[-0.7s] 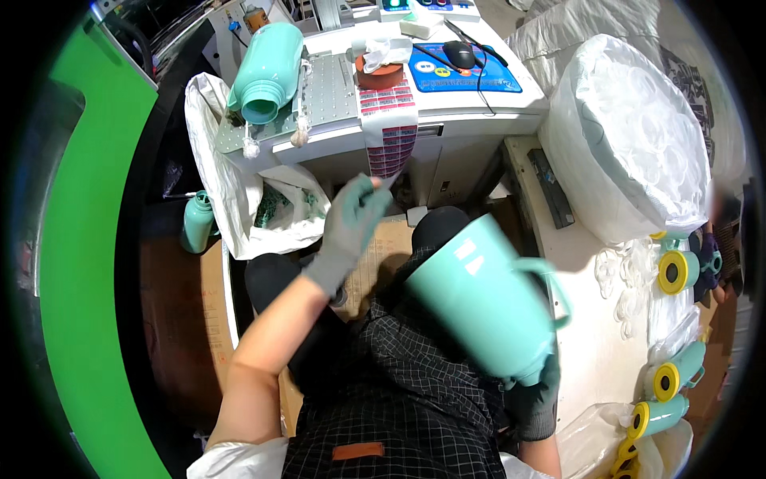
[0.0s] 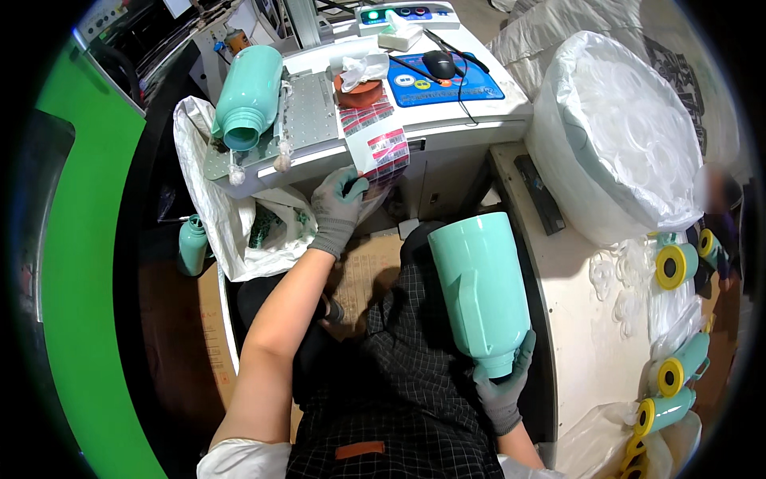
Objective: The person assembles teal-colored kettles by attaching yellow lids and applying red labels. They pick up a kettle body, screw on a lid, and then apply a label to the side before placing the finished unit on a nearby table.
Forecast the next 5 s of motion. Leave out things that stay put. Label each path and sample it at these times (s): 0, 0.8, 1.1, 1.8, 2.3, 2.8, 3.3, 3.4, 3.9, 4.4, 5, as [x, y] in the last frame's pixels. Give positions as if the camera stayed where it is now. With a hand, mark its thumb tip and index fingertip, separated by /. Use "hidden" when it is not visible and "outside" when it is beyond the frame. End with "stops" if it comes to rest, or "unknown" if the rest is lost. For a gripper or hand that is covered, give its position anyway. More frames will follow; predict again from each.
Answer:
teal kettle body: [481, 291] [474, 296] [487, 278] [265, 105] [234, 96] [246, 105] stops
teal kettle body: [248, 95] [248, 95] [248, 95] [252, 341] [295, 358] [333, 350] [367, 345] [358, 354] [374, 367] [355, 365] [361, 307]
yellow round lid: hidden hidden hidden hidden hidden hidden hidden hidden hidden [620, 340] [476, 328]
small red label: hidden [447, 266] [479, 237] hidden hidden hidden hidden hidden hidden hidden hidden
left hand: [362, 184]/[356, 174] [426, 267]/[417, 263] [312, 214]/[286, 187] [302, 359]/[250, 310] [324, 357]/[293, 313] [289, 340]/[277, 301] [322, 315]/[313, 278] [317, 326]/[304, 292] [367, 343]/[352, 307] [342, 343]/[329, 312] [272, 311]/[289, 308]
right hand: [475, 368]/[529, 327] [458, 371]/[516, 338] [495, 353]/[543, 311] [313, 162]/[309, 96] [249, 155]/[230, 115] [403, 272]/[421, 229] [628, 420]/[635, 426] [620, 434]/[624, 439] [616, 434]/[621, 440] [623, 371]/[632, 359] [465, 347]/[478, 325]

